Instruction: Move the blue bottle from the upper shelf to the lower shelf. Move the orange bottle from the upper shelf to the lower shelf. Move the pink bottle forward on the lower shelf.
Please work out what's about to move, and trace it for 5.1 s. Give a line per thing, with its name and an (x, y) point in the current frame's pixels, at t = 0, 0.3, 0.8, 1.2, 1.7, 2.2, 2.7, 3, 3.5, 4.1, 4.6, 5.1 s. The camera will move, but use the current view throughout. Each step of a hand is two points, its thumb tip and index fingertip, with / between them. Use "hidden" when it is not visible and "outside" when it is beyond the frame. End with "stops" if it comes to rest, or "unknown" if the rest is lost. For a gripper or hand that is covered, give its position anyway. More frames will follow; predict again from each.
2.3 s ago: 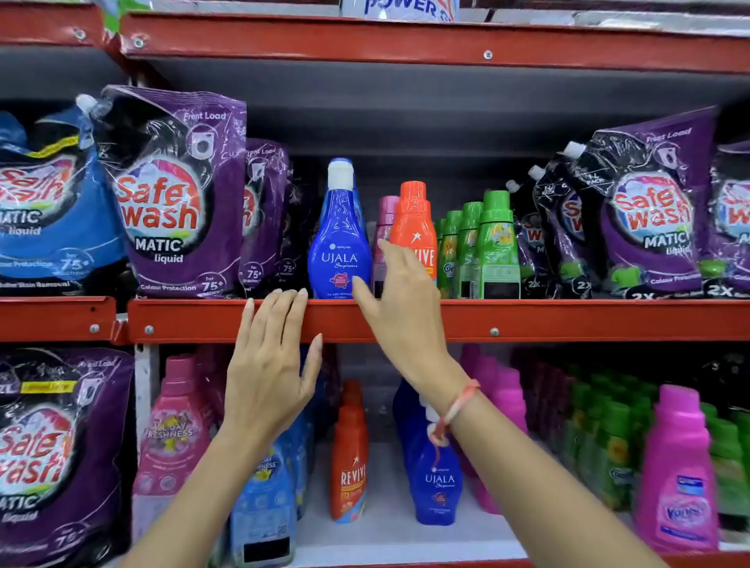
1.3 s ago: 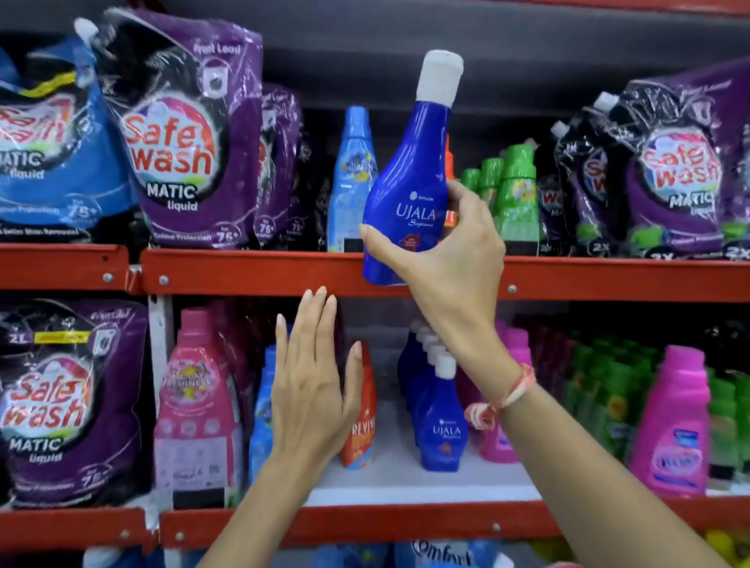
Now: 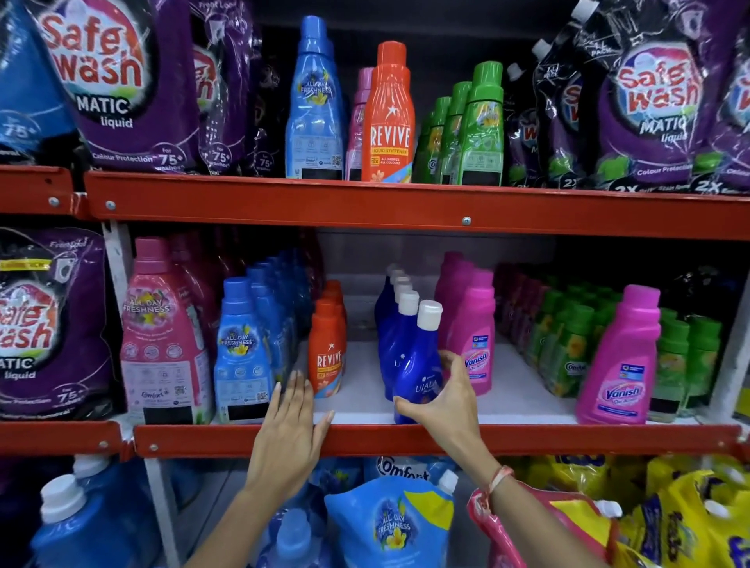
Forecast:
orange Revive bottle: (389, 119) (389, 119) (389, 119) (389, 119) (389, 121) (419, 96) (395, 258) (360, 345) (341, 369) stops
pink Vanish bottle: (623, 358) (623, 358) (623, 358) (623, 358) (623, 358) (623, 358) (623, 358) (623, 358) (623, 358) (623, 358) (622, 356) (585, 349)
left hand: (328, 411)/(303, 388) (327, 411)/(301, 390) (342, 424)/(299, 406) (343, 430)/(300, 417) (347, 432)/(322, 404) (348, 434)/(322, 399) (347, 432)/(319, 399) (348, 434)/(312, 396) (349, 434)/(313, 385) (349, 436)/(312, 390) (349, 438)/(309, 402) (351, 436)/(306, 399)
right hand: (393, 405)/(433, 355) (395, 410)/(428, 354) (412, 337)/(426, 311) (416, 176)/(434, 147) (365, 151)/(388, 143) (384, 110)/(419, 104) (369, 282)/(394, 260) (333, 363)/(369, 334) (319, 384)/(354, 360) (453, 382)/(461, 376) (580, 381)/(655, 380) (552, 366)/(609, 358)

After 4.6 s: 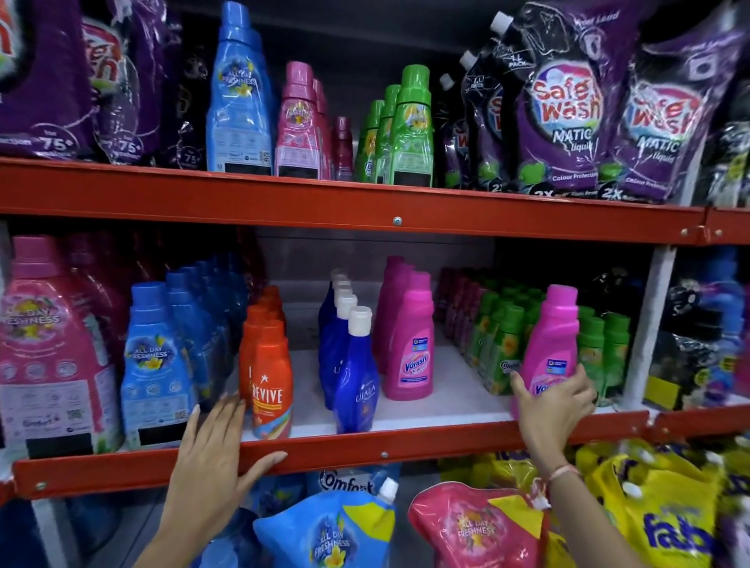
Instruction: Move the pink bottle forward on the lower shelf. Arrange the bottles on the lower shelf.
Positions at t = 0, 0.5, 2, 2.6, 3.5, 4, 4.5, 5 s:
dark blue Ujala bottle: (357, 377) (357, 377) (357, 377) (357, 377) (355, 375) (347, 375) (346, 376) (344, 370)
orange Revive bottle: (271, 384) (271, 384) (271, 380) (255, 382) stops
pink Vanish bottle: (548, 351) (516, 347) (430, 355) stops
left hand: (281, 454)/(240, 418) (284, 452)/(235, 415) (241, 389)/(259, 370) (217, 393)/(244, 380) (331, 394)/(339, 385) (316, 376)/(336, 368) (317, 372)/(332, 368) (338, 374)/(379, 381)
right hand: (513, 378)/(578, 372) (487, 364)/(538, 354) (276, 400)/(277, 406) (273, 407)/(257, 411) (368, 378)/(367, 380) (372, 375)/(359, 401) (381, 382)/(372, 395) (466, 363)/(470, 358)

